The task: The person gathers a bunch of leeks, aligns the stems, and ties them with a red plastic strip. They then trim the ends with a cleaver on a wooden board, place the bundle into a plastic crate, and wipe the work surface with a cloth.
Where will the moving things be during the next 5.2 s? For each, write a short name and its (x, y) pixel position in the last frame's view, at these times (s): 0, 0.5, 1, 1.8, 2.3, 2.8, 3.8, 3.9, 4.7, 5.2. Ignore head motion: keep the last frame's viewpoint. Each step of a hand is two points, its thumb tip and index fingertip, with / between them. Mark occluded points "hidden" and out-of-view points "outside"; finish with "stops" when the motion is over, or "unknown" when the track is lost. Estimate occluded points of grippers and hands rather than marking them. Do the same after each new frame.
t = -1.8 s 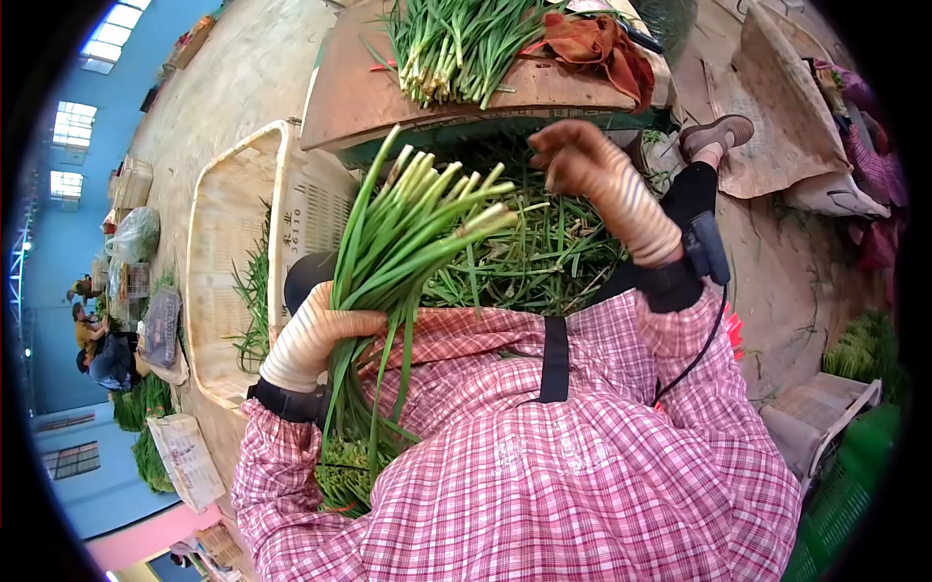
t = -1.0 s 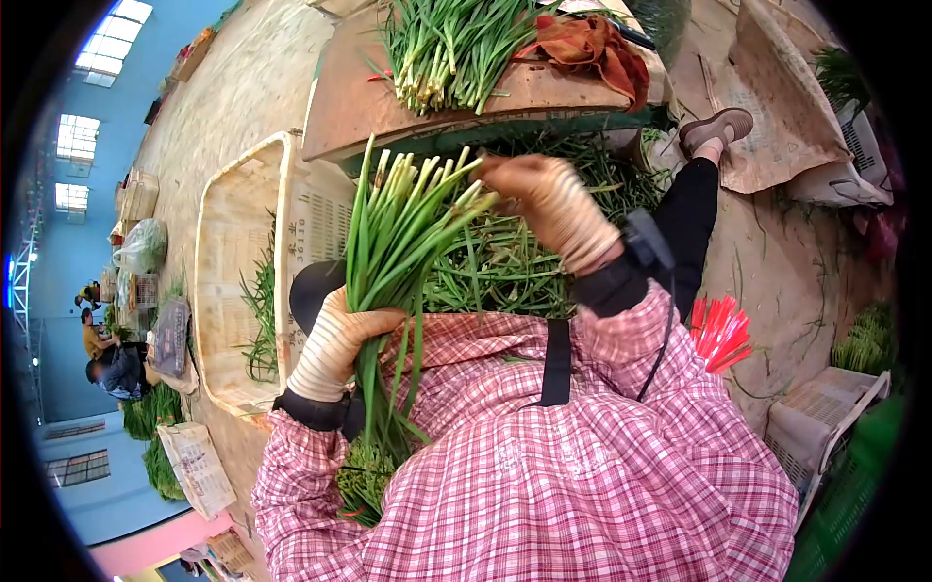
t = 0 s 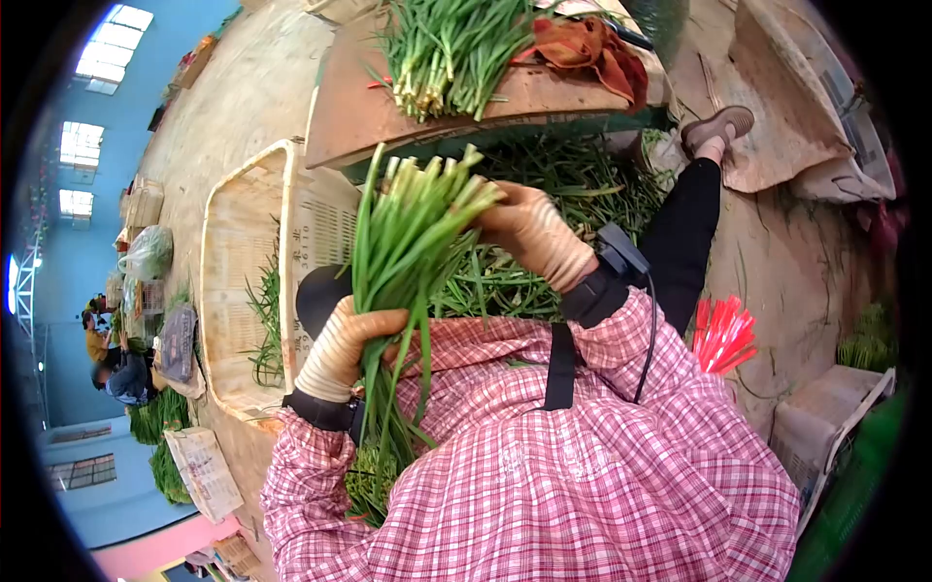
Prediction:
small bunch of green leeks: (396, 265) (426, 284) (433, 288) (424, 285) (412, 279) (489, 170) (247, 294) (233, 281) (257, 85) (279, 157)
left hand: (401, 315)/(411, 307) (437, 337)/(437, 297) (440, 338)/(442, 299) (430, 340)/(433, 302) (421, 334)/(420, 295) (503, 243)/(522, 191) (239, 320)/(282, 253) (226, 270)/(251, 213) (296, 86)/(287, 74) (261, 150)/(265, 132)
right hand: (476, 202)/(464, 192) (450, 193)/(440, 133) (479, 199)/(441, 164) (533, 130)/(519, 107) (533, 157)/(521, 136) (590, 40)/(518, 4) (434, 476)/(363, 503) (411, 445)/(329, 407) (310, 53)/(316, 27) (393, 40)/(407, 40)

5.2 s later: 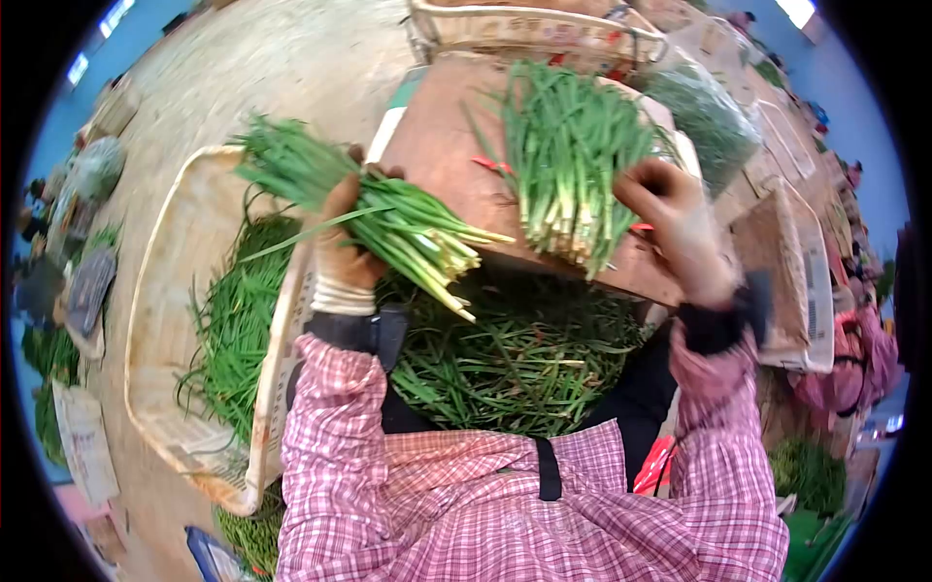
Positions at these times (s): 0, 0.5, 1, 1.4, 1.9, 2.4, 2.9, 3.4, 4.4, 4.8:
small bunch of green leeks: (364, 204) (335, 197) (305, 209) (300, 211) (319, 202) (309, 191) (317, 185) (265, 204) (436, 202) (424, 220)
left hand: (347, 179)/(357, 152) (352, 190)/(360, 160) (276, 200)/(289, 161) (289, 217)/(300, 170) (312, 192)/(332, 160) (323, 188)/(350, 180) (348, 191)/(364, 186) (280, 190)/(299, 174) (429, 228)/(463, 225) (473, 276)/(473, 263)
right hand: (618, 188)/(621, 191) (437, 271)/(444, 247) (504, 269)/(496, 243) (397, 221)/(408, 225) (479, 243)/(476, 218) (504, 294)/(512, 291) (450, 259)/(460, 250) (499, 333)/(504, 325) (462, 318)/(456, 315) (455, 348)/(459, 339)

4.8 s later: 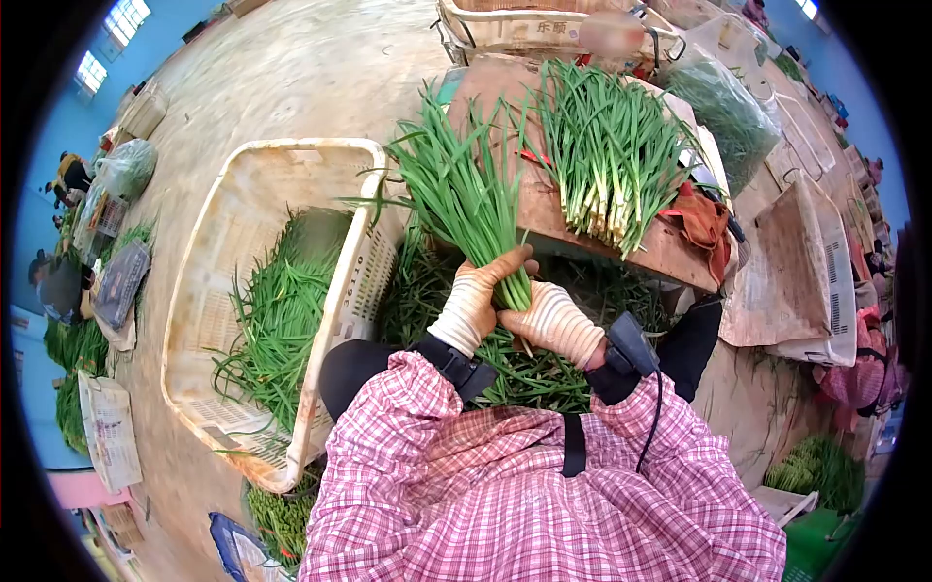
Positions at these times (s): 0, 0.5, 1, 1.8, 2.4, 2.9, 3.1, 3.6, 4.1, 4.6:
small bunch of green leeks: (473, 204) (518, 77) (489, 82) (475, 234) (472, 229) (469, 228) (476, 221) (471, 227) (478, 228) (459, 209)
left hand: (518, 253)/(517, 244) (556, 157)/(524, 106) (517, 139)/(500, 117) (501, 272)/(533, 258) (519, 272)/(524, 258) (519, 270)/(520, 257) (522, 273)/(523, 260) (520, 276)/(523, 256) (524, 280)/(522, 258) (523, 276)/(495, 249)
right hand: (502, 319)/(505, 313) (528, 132)/(526, 83) (511, 157)/(503, 120) (513, 327)/(515, 334) (518, 334)/(539, 283) (537, 297)/(553, 281) (545, 196)/(543, 188) (517, 163)/(520, 159) (553, 201)/(550, 194) (539, 361)/(557, 285)

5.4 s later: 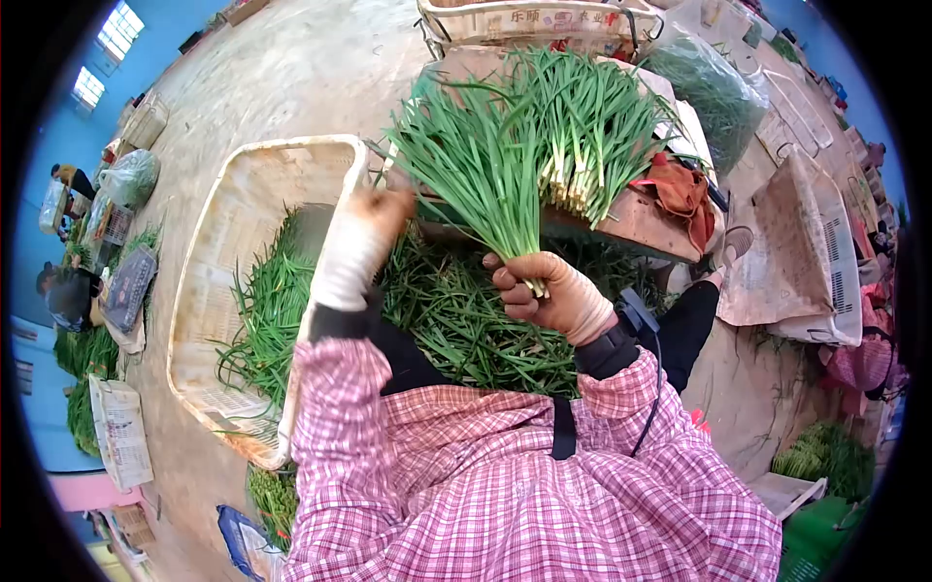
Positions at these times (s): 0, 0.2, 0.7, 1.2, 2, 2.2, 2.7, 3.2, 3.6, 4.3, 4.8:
small bunch of green leeks: (488, 182) (484, 200) (471, 208) (474, 210) (465, 124) (472, 74) (425, 218) (595, 42) (592, 120) (595, 137) hidden
left hand: (409, 198)/(402, 205) (483, 265)/(520, 255) (499, 254)/(512, 251) (497, 254)/(521, 247) (505, 246)/(497, 204) (494, 168)/(490, 139) (471, 230)/(486, 217) (625, 33)/(642, 51) (596, 92)/(554, 108) (609, 146)/(609, 98) (616, 138)/(610, 99)
right hand: (518, 265)/(496, 262) (520, 286)/(501, 289) (552, 289)/(544, 284) (524, 301)/(538, 262) (472, 199)/(462, 149) (459, 136)/(449, 93) (472, 280)/(501, 219) (586, 133)/(582, 149) (584, 156)/(576, 169) (605, 185)/(602, 190) (651, 180)/(640, 185)

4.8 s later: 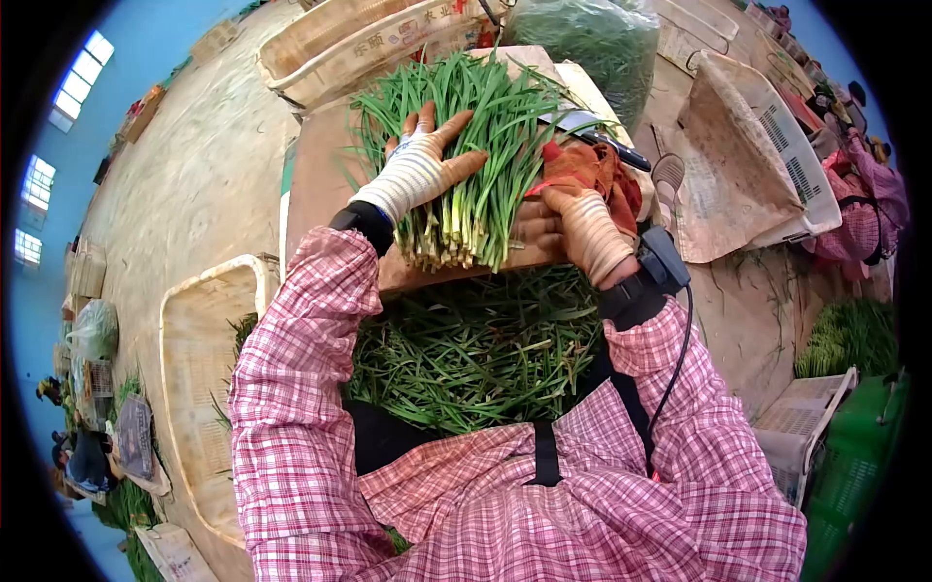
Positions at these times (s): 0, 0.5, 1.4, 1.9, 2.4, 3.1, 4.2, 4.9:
large bunch of green leeks: (466, 157) (466, 157) (466, 157) (466, 157) (460, 152) (376, 180) (367, 175) (355, 175)
red plastic strip: (534, 189) (534, 161) (528, 191) (523, 185) (457, 138) (426, 157) (450, 149) hidden
left hand: (483, 160)/(464, 112) (484, 166)/(467, 117) (364, 210)/(357, 203) (351, 197)/(348, 198) (446, 148)/(443, 143) (423, 177)/(419, 180) (448, 153)/(445, 154) (454, 153)/(450, 153)
right hand: (541, 189)/(532, 198) (523, 174)/(525, 153) (558, 178)/(560, 171) (546, 172)/(547, 168) (480, 137)/(480, 136) (425, 140)/(433, 139) (457, 141)/(471, 139) (459, 188)/(455, 176)

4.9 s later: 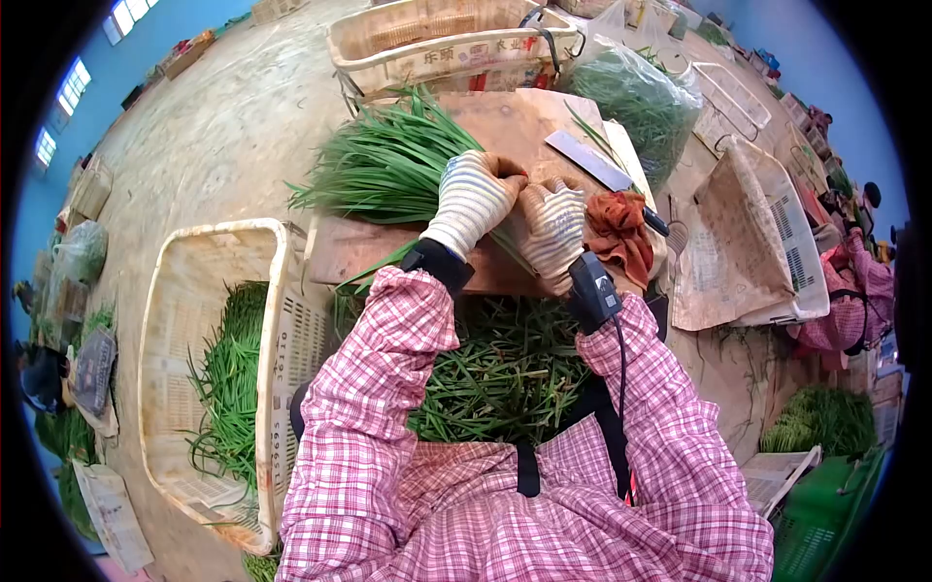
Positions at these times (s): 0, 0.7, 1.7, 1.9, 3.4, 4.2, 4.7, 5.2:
red plastic strip: hidden hidden (513, 185) (517, 182) (495, 214) (485, 227) (485, 229) (516, 193)
left hand: (516, 178)/(511, 177) (511, 203)/(515, 182) (511, 188)/(506, 187) (520, 187)/(514, 187) (491, 207)/(485, 206) (512, 184)/(506, 175) (514, 182)/(506, 172) (510, 201)/(511, 151)
right hand: (515, 210)/(515, 199) (518, 182)/(518, 185) (513, 179)/(515, 179) (517, 176)/(516, 175) (493, 193)/(507, 198) (501, 218)/(514, 210) (491, 210)/(506, 210) (533, 181)/(528, 178)

